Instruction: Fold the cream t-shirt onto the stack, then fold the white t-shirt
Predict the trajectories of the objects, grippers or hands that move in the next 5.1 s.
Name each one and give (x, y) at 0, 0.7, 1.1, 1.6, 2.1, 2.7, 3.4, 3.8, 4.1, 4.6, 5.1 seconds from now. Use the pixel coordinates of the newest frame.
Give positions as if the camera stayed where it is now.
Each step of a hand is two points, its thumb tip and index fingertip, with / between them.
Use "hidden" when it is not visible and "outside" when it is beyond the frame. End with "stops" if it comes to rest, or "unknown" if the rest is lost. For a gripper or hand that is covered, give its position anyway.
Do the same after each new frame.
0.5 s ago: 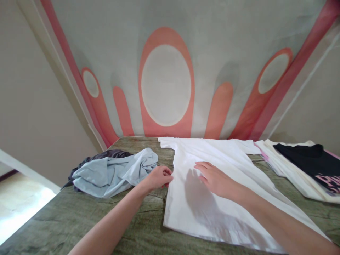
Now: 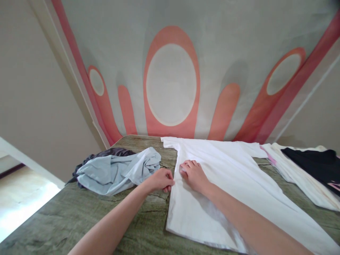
left hand: (175, 184)/(172, 184) (180, 151)/(178, 156) (177, 151)/(176, 154) (177, 149)/(176, 151) (177, 149)/(176, 146) (177, 148)/(175, 143) (178, 147)/(171, 141) (177, 151)/(173, 143) (176, 157)/(170, 147) (171, 179)/(170, 182) (169, 180)/(168, 183)
right hand: (182, 171)/(181, 168) (180, 174)/(177, 168) (179, 174)/(177, 167) (179, 175)/(176, 167) (175, 186)/(173, 172) (174, 192)/(171, 175) (174, 183)/(173, 167) (166, 210)/(164, 183) (168, 207)/(163, 187) (193, 170)/(190, 167) (190, 173)/(184, 171)

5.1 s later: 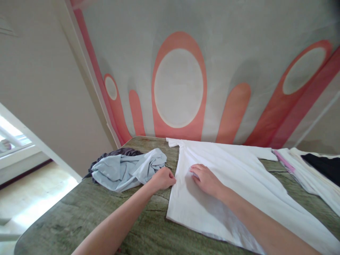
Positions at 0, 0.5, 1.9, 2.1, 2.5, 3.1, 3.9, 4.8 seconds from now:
white t-shirt: (227, 184) (227, 184) (223, 182) (224, 181) (224, 182) (215, 181) (215, 189) (217, 186)
left hand: (173, 181)/(173, 185) (173, 180)/(173, 183) (173, 176)/(176, 172) (188, 169)/(190, 161) (188, 156)/(185, 148) (195, 163)/(192, 154) (193, 178)/(195, 167) (206, 152)/(201, 146)
right hand: (194, 175)/(189, 173) (191, 175)/(187, 171) (174, 212)/(171, 191) (174, 216)/(170, 190) (173, 220)/(169, 189) (185, 203)/(179, 192) (241, 219)/(233, 202) (255, 144)/(255, 146)

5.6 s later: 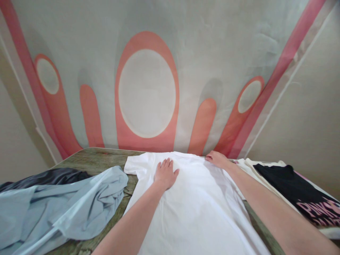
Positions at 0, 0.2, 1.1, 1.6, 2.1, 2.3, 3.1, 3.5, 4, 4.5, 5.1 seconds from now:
white t-shirt: (190, 210) (190, 210) (187, 213) (185, 214) (184, 214) (181, 214) (180, 215) (181, 216) (182, 211) (182, 214) (183, 216)
right hand: (206, 158)/(208, 159) (205, 158)/(207, 161) (207, 155)/(207, 157) (211, 168)/(207, 162) (236, 174)/(233, 170) (241, 181)/(246, 179) (237, 168)/(234, 161) (239, 168)/(237, 167) (234, 178)/(235, 186) (227, 183)/(228, 187) (226, 184)/(227, 186)

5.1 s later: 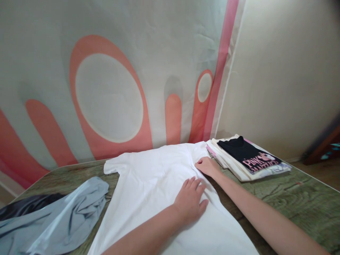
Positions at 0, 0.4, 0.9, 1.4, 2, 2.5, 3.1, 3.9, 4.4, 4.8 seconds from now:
left hand: (209, 201)/(207, 187) (210, 203)/(209, 185) (210, 203)/(209, 186) (199, 190)/(199, 176) unknown
right hand: (197, 165)/(198, 166) (205, 160)/(204, 162) (202, 162)/(203, 165) (202, 161)/(201, 161) (204, 168)/(201, 161) unknown

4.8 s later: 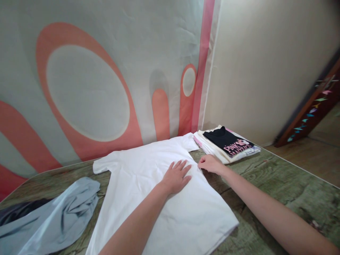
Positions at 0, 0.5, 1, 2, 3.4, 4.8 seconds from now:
white t-shirt: (156, 193) (157, 192) (157, 192) (154, 188) (153, 189) (153, 184)
left hand: (191, 177)/(192, 166) (193, 180)/(196, 171) (194, 183)/(198, 173) (193, 176)/(193, 170) unknown
right hand: (200, 166)/(200, 167) (200, 168)/(200, 168) (190, 156)/(193, 160) (198, 168)/(200, 174) (203, 178)/(205, 181) (206, 172)/(206, 176)

